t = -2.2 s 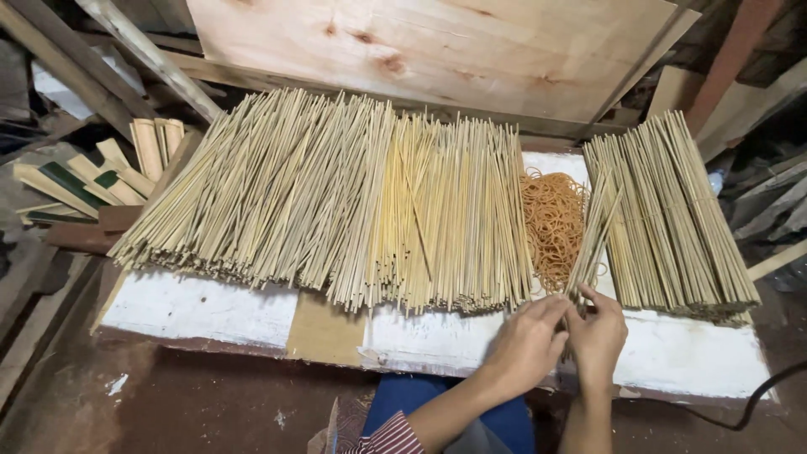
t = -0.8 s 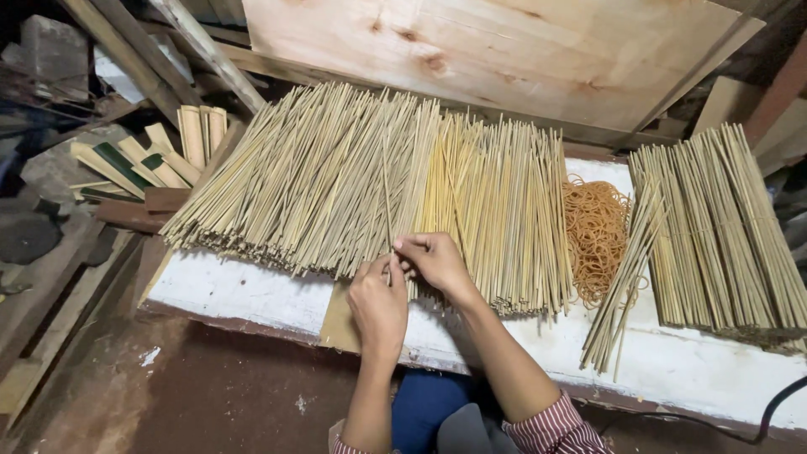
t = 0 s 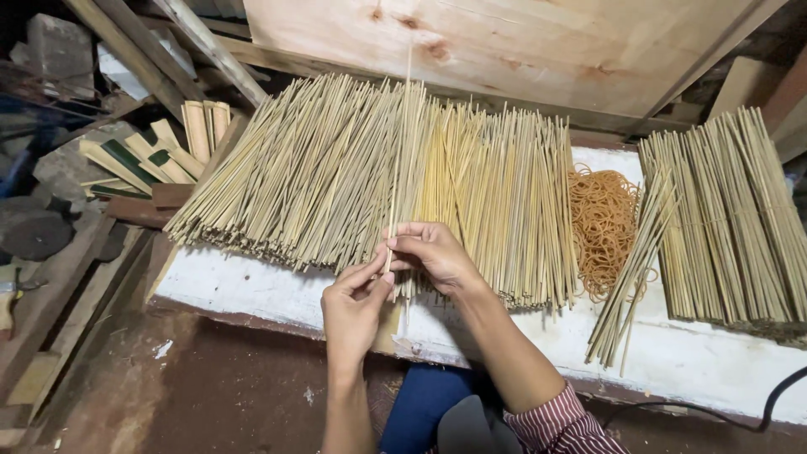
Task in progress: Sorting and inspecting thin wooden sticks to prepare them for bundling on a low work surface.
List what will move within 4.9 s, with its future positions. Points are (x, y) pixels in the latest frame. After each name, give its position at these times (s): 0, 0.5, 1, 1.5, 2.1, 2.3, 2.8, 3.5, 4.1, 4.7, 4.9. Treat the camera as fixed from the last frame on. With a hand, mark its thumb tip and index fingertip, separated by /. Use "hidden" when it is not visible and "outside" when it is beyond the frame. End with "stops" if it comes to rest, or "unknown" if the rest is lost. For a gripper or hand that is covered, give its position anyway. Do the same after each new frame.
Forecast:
thin wooden sticks: (398, 164) (577, 179) hidden hidden hidden hidden hidden hidden hidden hidden hidden
thin wooden sticks: hidden hidden hidden hidden (357, 172) (373, 178) (397, 158) (641, 257) hidden hidden hidden
left hand: (390, 280)/(381, 255) (530, 314)/(530, 283) (576, 311)/(589, 291) (354, 261)/(344, 246) (362, 254)/(360, 249) (369, 260)/(370, 256) (378, 255)/(379, 242) (609, 338)/(607, 317) (365, 256)/(363, 248) (367, 256)/(364, 259) (360, 258)/(360, 260)
right hand: (386, 242)/(382, 236) (534, 288)/(555, 264) (577, 281)/(585, 265) (350, 239)/(358, 244) (355, 240)/(366, 241) (361, 240)/(372, 237) (383, 232)/(378, 223) (611, 316)/(618, 308) (406, 253)/(401, 247) (374, 247)/(375, 242) (375, 248)/(374, 243)

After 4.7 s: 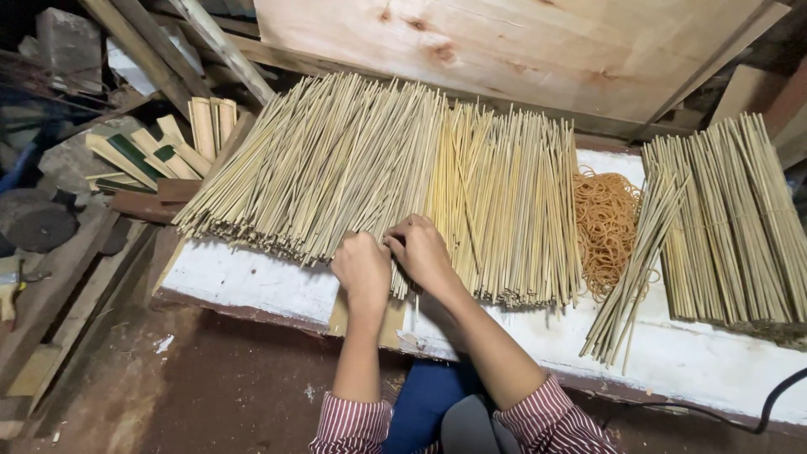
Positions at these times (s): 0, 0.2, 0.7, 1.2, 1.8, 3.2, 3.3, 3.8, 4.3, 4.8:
thin wooden sticks: hidden (400, 182) (478, 120) (646, 244) hidden hidden hidden hidden hidden hidden
left hand: (379, 252)/(376, 254) (373, 253)/(372, 255) (459, 260)/(462, 247) (613, 334)/(616, 302) (372, 248)/(368, 246) (607, 344)/(603, 300) (620, 347)/(611, 302) (384, 251)/(377, 238) (378, 249)/(377, 250) (378, 254)/(381, 251)
right hand: (388, 243)/(388, 238) (389, 244)/(388, 239) (457, 241)/(460, 230) (620, 300)/(621, 299) (390, 245)/(385, 237) (610, 289)/(611, 288) (612, 294)/(617, 301) (419, 246)/(413, 240) (394, 245)/(392, 242) (393, 244)/(391, 241)

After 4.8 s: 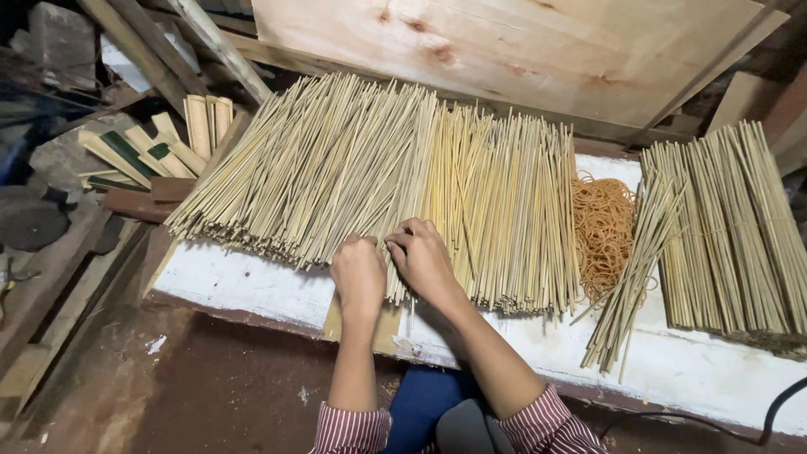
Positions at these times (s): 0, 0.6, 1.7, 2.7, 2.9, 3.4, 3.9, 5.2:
thin wooden sticks: hidden hidden (388, 188) (401, 182) (405, 176) (380, 166) (466, 168) (661, 241)
left hand: (376, 257)/(378, 254) (380, 255)/(380, 253) (354, 255)/(356, 249) (364, 261)/(362, 253) (364, 262)/(363, 254) (356, 265)/(359, 256) (422, 279)/(425, 278) (588, 315)/(589, 305)
right hand: (390, 248)/(389, 245) (392, 249)/(390, 245) (383, 246)/(380, 248) (377, 245)/(386, 232) (374, 244)/(386, 228) (373, 245)/(369, 229) (430, 269)/(422, 243) (580, 288)/(594, 278)

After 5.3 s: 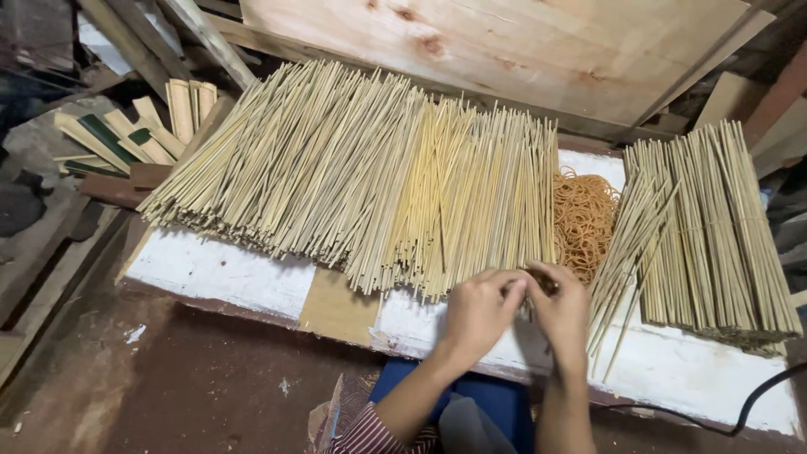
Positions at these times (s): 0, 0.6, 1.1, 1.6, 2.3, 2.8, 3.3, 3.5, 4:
thin wooden sticks: hidden hidden (412, 172) (621, 241) hidden hidden hidden hidden hidden
thin wooden sticks: hidden hidden hidden hidden hidden hidden (401, 169) (506, 146) (616, 260)
left hand: (525, 286)/(525, 279) (374, 261)/(372, 255) (399, 263)/(400, 252) (560, 325)/(572, 302) (368, 257)/(366, 248) (372, 267)/(368, 267) (382, 261)/(378, 251) (455, 277)/(452, 263) (569, 331)/(568, 310)
right hand: (521, 277)/(526, 260) (398, 249)/(401, 242) (407, 244)/(409, 229) (575, 305)/(581, 293) (392, 247)/(387, 240) (384, 243)/(382, 239) (385, 250)/(378, 247) (451, 253)/(452, 245) (592, 291)/(610, 293)

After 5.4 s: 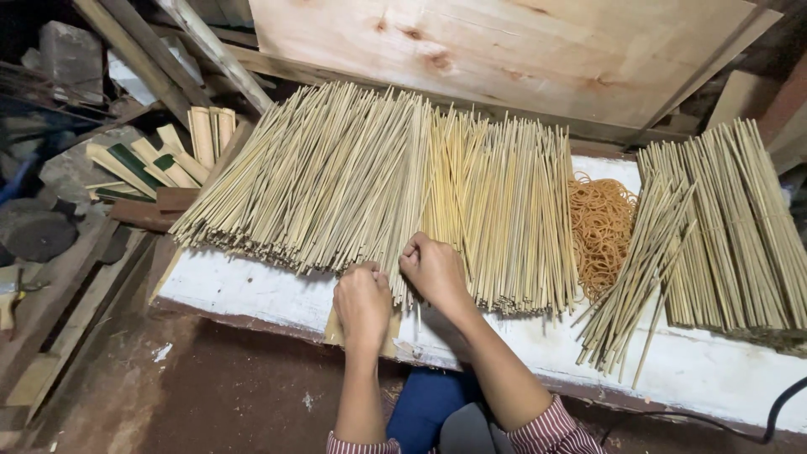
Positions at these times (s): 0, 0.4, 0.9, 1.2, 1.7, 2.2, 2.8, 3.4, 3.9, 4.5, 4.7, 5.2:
thin wooden sticks: hidden hidden (383, 184) (562, 159) hidden hidden hidden hidden hidden hidden hidden hidden
thin wooden sticks: hidden hidden hidden hidden hidden (386, 206) (410, 183) (463, 143) (636, 260) hidden hidden hidden
left hand: (381, 280)/(379, 276) (382, 279)/(379, 276) (390, 286)/(381, 273) (505, 296)/(510, 294) (581, 310)/(572, 301) (365, 277)/(360, 267) (379, 277)/(378, 267) (419, 290)/(417, 275) (599, 338)/(594, 311) (381, 276)/(381, 269) (391, 277)/(389, 270) (395, 272)/(392, 272)
right hand: (402, 264)/(407, 262) (402, 260)/(402, 257) (382, 265)/(377, 262) (507, 275)/(513, 256) (585, 284)/(608, 274) (378, 268)/(372, 264) (384, 249)/(380, 250) (424, 255)/(421, 242) (607, 294)/(622, 290) (392, 256)/(384, 249) (407, 255)/(400, 251) (411, 253)/(405, 250)

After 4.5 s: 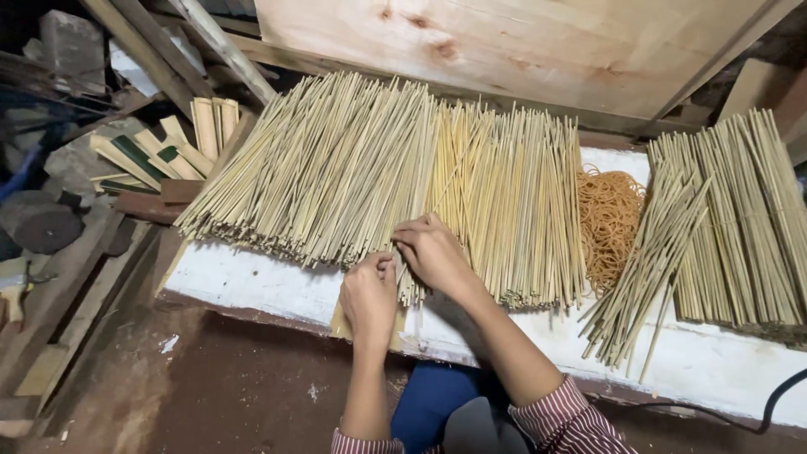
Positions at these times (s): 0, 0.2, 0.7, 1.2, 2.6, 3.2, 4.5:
left hand: (392, 269)/(392, 262) (402, 270)/(400, 263) (406, 265)/(402, 265) (410, 268)/(407, 265) (575, 316)/(575, 298) (485, 273)/(485, 269) (429, 285)/(426, 262)
right hand: (403, 249)/(395, 242) (418, 248)/(411, 244) (422, 246)/(415, 243) (423, 246)/(416, 244) (573, 282)/(577, 274) (517, 269)/(517, 254) (431, 267)/(432, 250)

